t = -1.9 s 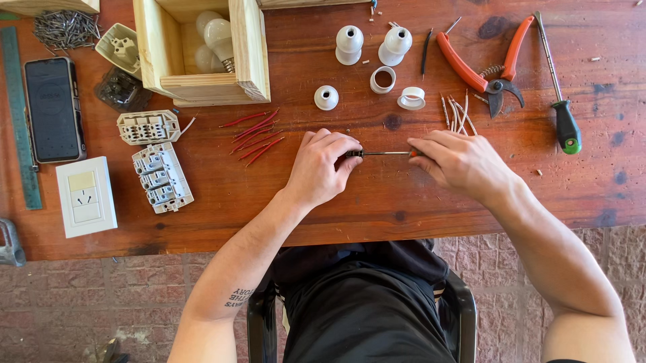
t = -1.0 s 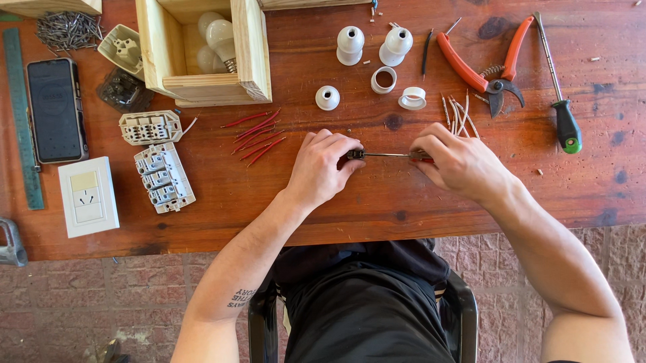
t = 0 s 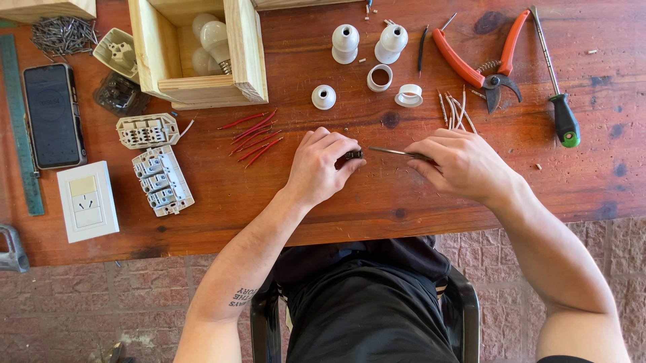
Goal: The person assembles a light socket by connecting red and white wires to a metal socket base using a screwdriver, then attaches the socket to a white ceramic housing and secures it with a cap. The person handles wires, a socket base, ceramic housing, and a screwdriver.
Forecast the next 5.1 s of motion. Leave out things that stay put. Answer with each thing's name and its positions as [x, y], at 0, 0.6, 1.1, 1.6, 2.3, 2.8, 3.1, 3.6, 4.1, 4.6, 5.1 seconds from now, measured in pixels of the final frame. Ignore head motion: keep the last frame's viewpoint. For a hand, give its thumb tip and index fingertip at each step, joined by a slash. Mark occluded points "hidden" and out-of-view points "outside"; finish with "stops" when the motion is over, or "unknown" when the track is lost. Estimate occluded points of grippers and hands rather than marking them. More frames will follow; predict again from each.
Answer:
short white wire: hidden hidden [461, 113] [427, 111] [385, 122] [369, 124] [359, 127] [360, 129] [368, 118] [368, 120] [362, 116]
left hand: [363, 159]/[358, 150] [370, 166]/[358, 143] [318, 125]/[325, 136] [376, 140]/[372, 136] [362, 128]/[358, 129] [344, 121]/[344, 128] [334, 120]/[330, 135] [332, 122]/[328, 143] [349, 124]/[355, 108] [348, 117]/[341, 119] [337, 109]/[328, 122]
right hand: [409, 162]/[407, 151] [437, 126]/[452, 127] [468, 115]/[469, 114] [415, 123]/[420, 108] [377, 125]/[382, 120] [388, 123]/[388, 120] [382, 127]/[382, 129] [384, 125]/[382, 135] [396, 114]/[393, 131] [388, 115]/[388, 128] [394, 111]/[387, 120]

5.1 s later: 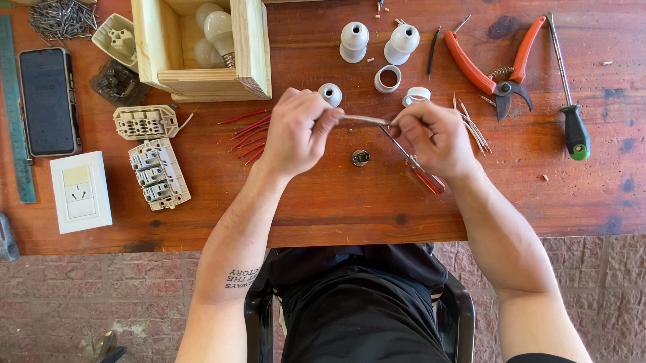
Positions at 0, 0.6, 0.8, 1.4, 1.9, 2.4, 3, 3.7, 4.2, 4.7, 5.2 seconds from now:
short white wire: [367, 119] [409, 115] [398, 129] [387, 141] [382, 146] [376, 149] [373, 153] [374, 149] [375, 149] [379, 152] [379, 153]
left hand: [342, 111]/[331, 124] [341, 108]/[337, 124] [375, 139]/[376, 127] [359, 175]/[356, 146] [358, 170]/[354, 147] [357, 168]/[355, 146] [357, 168]/[356, 145] [356, 170]/[353, 144] [370, 158]/[368, 148] [370, 155]/[374, 152] [370, 153]/[373, 152]
right hand: [400, 116]/[393, 125] [413, 113]/[409, 111] [395, 127]/[396, 124] [379, 146]/[374, 142] [374, 150]/[371, 146] [371, 152]/[370, 148] [371, 153]/[367, 152] [376, 157]/[367, 124] [423, 167]/[427, 147] [421, 157]/[419, 144] [417, 157]/[413, 144]

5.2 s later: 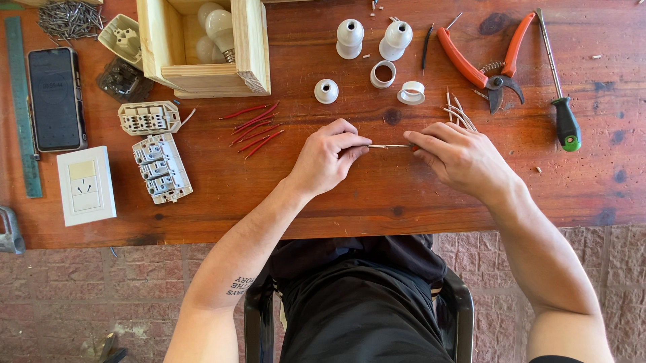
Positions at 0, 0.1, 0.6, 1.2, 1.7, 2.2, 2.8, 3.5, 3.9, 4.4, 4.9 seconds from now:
small red-handled screwdriver: [415, 146] [414, 147] [410, 150] [405, 143] [400, 140] [403, 143] [402, 142] [405, 145] [411, 142] [412, 139] [401, 139]

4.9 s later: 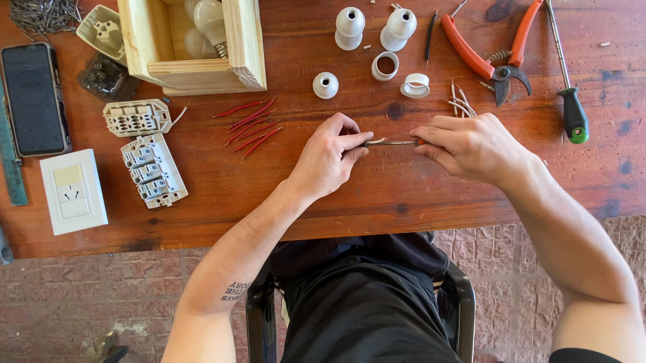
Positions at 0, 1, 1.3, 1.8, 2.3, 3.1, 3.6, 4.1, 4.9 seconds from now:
small red-handled screwdriver: [416, 142] [406, 145] [402, 145] [396, 148] [391, 144] [398, 144] [444, 142] [420, 145] [426, 170]
short white wire: [376, 141] [378, 140] [379, 142] [379, 140] [378, 142] [378, 141] [364, 133] [346, 148] [347, 151]
left hand: [366, 150]/[372, 138] [366, 149]/[365, 141] [368, 150]/[366, 142] [370, 150]/[367, 140] [368, 150]/[366, 141] [371, 149]/[366, 138] [361, 165]/[368, 121] [355, 161]/[360, 136] [349, 125]/[350, 120]
right hand: [416, 147]/[414, 136] [412, 140]/[416, 142] [397, 139]/[417, 153] [380, 139]/[409, 155] [409, 145]/[399, 138] [381, 141]/[405, 156] [428, 146]/[415, 137] [416, 153]/[416, 135] [370, 132]/[371, 121]

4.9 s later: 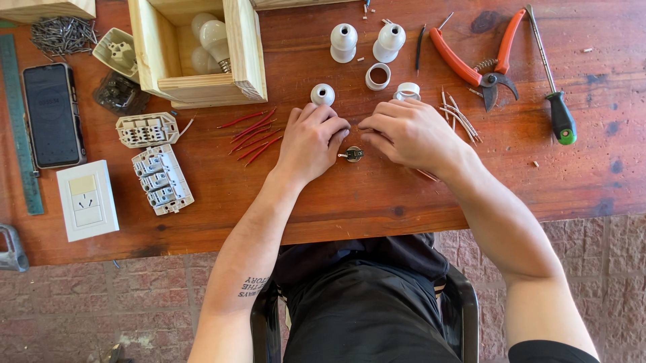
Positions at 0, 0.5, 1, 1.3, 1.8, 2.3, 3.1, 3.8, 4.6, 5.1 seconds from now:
tiny metal screw: [346, 124] [347, 121] [348, 125] [365, 153] hidden hidden hidden hidden hidden hidden
left hand: [346, 132]/[346, 127] [347, 121]/[349, 121] [346, 124]/[355, 122] [346, 169]/[345, 133] [355, 164]/[356, 142] [355, 164]/[355, 141] [354, 169]/[353, 147] [357, 168]/[350, 150] stops
right hand: [365, 137]/[365, 127] [353, 123]/[350, 123] [354, 128]/[352, 129] [371, 151]/[368, 151] [367, 155]/[373, 156] [368, 156]/[372, 156] [418, 168]/[423, 152] stops

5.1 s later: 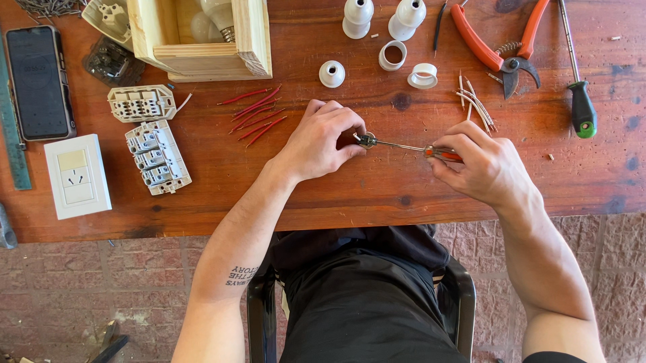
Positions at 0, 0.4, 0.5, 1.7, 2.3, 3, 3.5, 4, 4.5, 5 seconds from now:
right hand: [434, 157]/[440, 144] [434, 157]/[438, 144] [435, 156]/[437, 143] [428, 156]/[429, 141] [430, 149]/[432, 131] [425, 147]/[428, 130] [428, 152]/[429, 130] [429, 151]/[426, 134] [435, 157]/[437, 141] [486, 111]/[495, 105]

